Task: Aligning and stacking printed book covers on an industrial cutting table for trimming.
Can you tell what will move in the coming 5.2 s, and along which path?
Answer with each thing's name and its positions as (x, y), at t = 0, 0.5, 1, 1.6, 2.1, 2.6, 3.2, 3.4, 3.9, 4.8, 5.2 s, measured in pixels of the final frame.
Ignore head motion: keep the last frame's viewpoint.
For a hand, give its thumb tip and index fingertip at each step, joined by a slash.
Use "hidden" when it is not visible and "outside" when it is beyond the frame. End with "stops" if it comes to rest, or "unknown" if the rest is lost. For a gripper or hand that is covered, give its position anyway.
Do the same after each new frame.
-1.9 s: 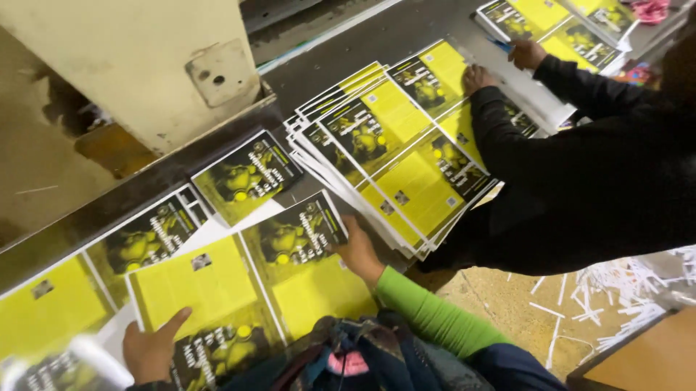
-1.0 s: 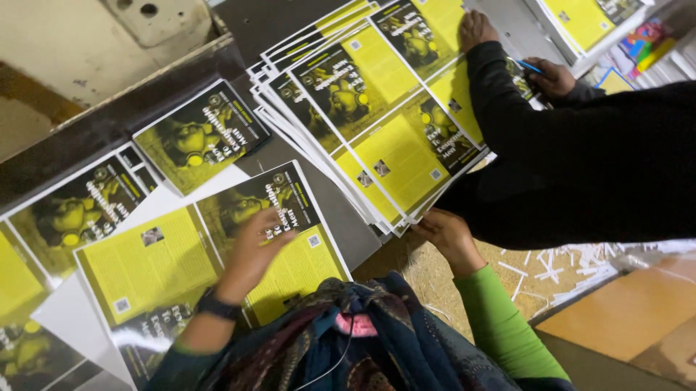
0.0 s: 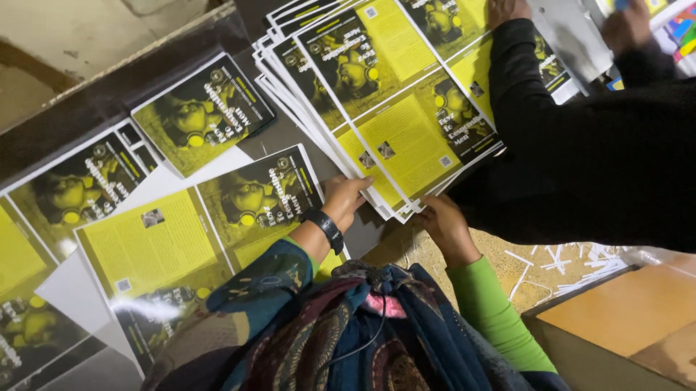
stack of yellow and black book cover sheets: (383, 105) (382, 101) (379, 100) (381, 91) (390, 123) (404, 189) (403, 198) (393, 209) (481, 58) (439, 112) (438, 131)
left hand: (374, 178)/(349, 178) (383, 178)/(359, 170) (374, 189)/(359, 173) (384, 167)/(357, 163) (276, 117)/(328, 115) (213, 114)/(289, 127) (313, 194)/(289, 153) (295, 220)/(274, 177) (262, 95)/(238, 40) (303, 77)/(283, 26) (334, 33)/outside
right hand: (418, 193)/(422, 191) (433, 170)/(417, 176) (420, 183)/(423, 185) (421, 148)/(416, 157) (431, 204)/(424, 201) (456, 268)/(454, 258) (463, 260)/(457, 258) (448, 281)/(446, 274) (518, 196)/(535, 195) (495, 178)/(518, 160) (577, 165)/(609, 156)

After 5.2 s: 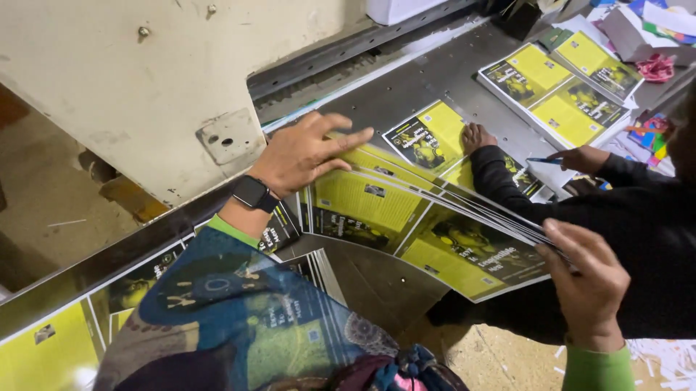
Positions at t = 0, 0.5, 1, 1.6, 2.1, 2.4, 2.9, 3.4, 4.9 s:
stack of yellow and black book cover sheets: (424, 223) (424, 230) (450, 180) (415, 219) (427, 207) (424, 236) (421, 230) (390, 226) (260, 345)
left hand: (348, 165)/(366, 132) (318, 191)/(292, 139) (319, 158)/(323, 149) (326, 196)/(309, 166) (320, 181)/(313, 162) (331, 199)/(315, 144) (328, 199)/(310, 164) (270, 197)/(242, 187) (155, 376)/(133, 386)
right hand: (539, 245)/(558, 235) (510, 270)/(555, 250) (547, 249)/(559, 248) (483, 271)/(493, 260) (506, 259)/(521, 249) (511, 275)/(577, 232) (486, 270)/(510, 256) (534, 273)/(535, 271) (322, 307)/(342, 284)

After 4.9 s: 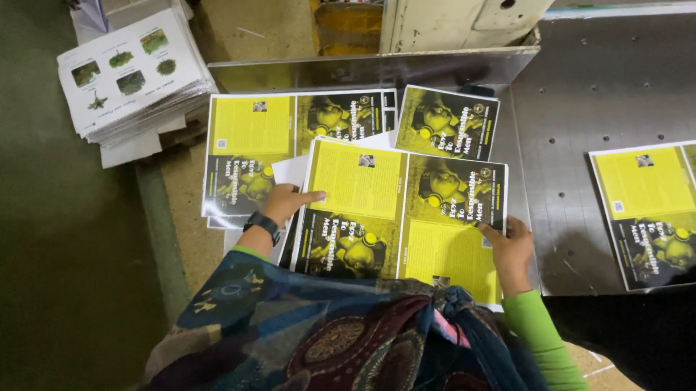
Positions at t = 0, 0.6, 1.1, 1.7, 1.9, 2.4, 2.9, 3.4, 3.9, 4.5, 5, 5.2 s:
stack of yellow and black book cover sheets: (403, 223) (397, 224) (397, 235) (405, 255) (407, 259) (478, 182) (493, 254) (486, 239) (539, 243) (533, 275) (532, 309) (550, 309)
left hand: (324, 193)/(296, 190) (334, 196)/(294, 182) (325, 208)/(303, 196) (331, 239)/(318, 210) (338, 244)/(321, 213) (324, 236)/(307, 195) (375, 274)/(345, 237) (395, 269)/(357, 230) (391, 285)/(367, 271) (399, 316)/(375, 261) (424, 346)/(429, 287) (424, 334)/(421, 291)
right hand: (473, 227)/(500, 220) (475, 227)/(490, 222) (475, 246)/(497, 241) (478, 282)/(494, 282) (481, 283)/(502, 274) (606, 260)/(649, 239) (608, 273)/(654, 214) (581, 252)/(608, 211) (649, 264)/(687, 247) (650, 275)/(684, 242) (612, 321)/(629, 250) (594, 325)/(627, 275)

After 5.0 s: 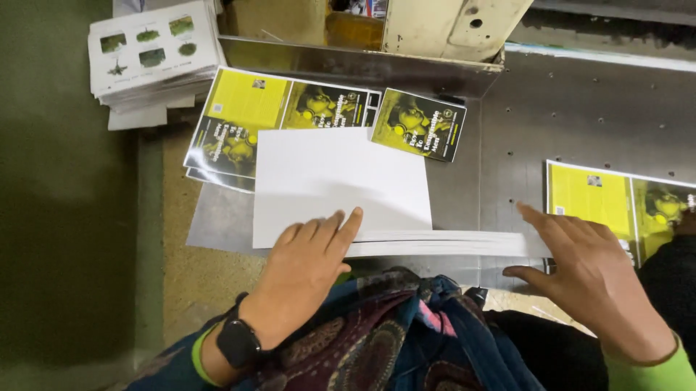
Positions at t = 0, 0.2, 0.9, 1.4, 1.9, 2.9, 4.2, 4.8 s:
stack of yellow and black book cover sheets: (440, 245) (455, 247) (425, 232) (405, 247) (416, 208) (578, 197) (571, 114) (577, 102)
left hand: (348, 271)/(355, 209) (351, 262)/(348, 212) (327, 250)/(312, 226) (326, 254)/(309, 227) (340, 191)/(332, 170) (508, 132)/(504, 128) (490, 109)/(482, 123) (473, 201)/(488, 169)
right hand: (509, 271)/(524, 205) (492, 270)/(521, 226) (511, 256)/(545, 231) (498, 268)/(512, 240) (506, 256)/(504, 246) (592, 266)/(608, 258) (556, 176)/(563, 177) (563, 166)/(561, 173)

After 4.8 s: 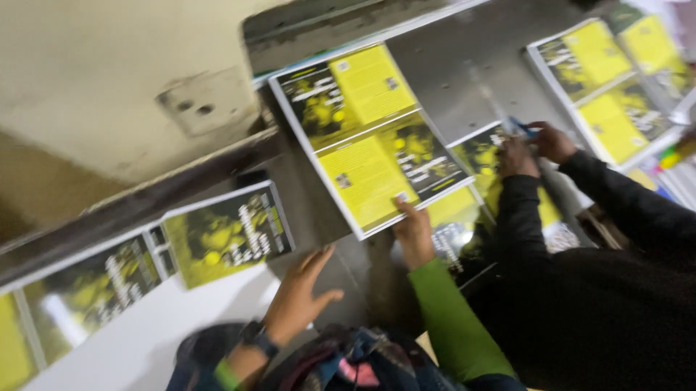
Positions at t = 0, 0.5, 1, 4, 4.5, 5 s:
left hand: (340, 294)/(332, 248) (319, 308)/(318, 283) (281, 339)/(282, 316) unknown
right hand: (395, 198)/(397, 204) (387, 208)/(387, 220) (384, 259)/(385, 247) (379, 350)/(379, 333) (376, 353)/(376, 338) (373, 350)/(375, 336)

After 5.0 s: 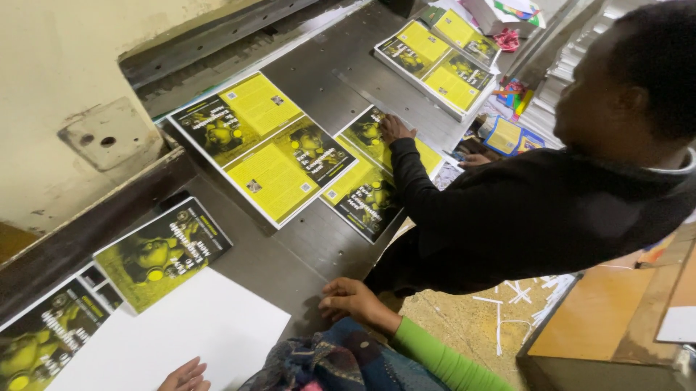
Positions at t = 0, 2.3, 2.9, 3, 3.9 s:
blank white sheets: (179, 337) hidden outside outside outside
small yellow and black book: (163, 254) (173, 227) (194, 225) stops
right hand: (325, 302)/(325, 293) (215, 228)/(170, 239) (75, 327)/(46, 297) outside outside

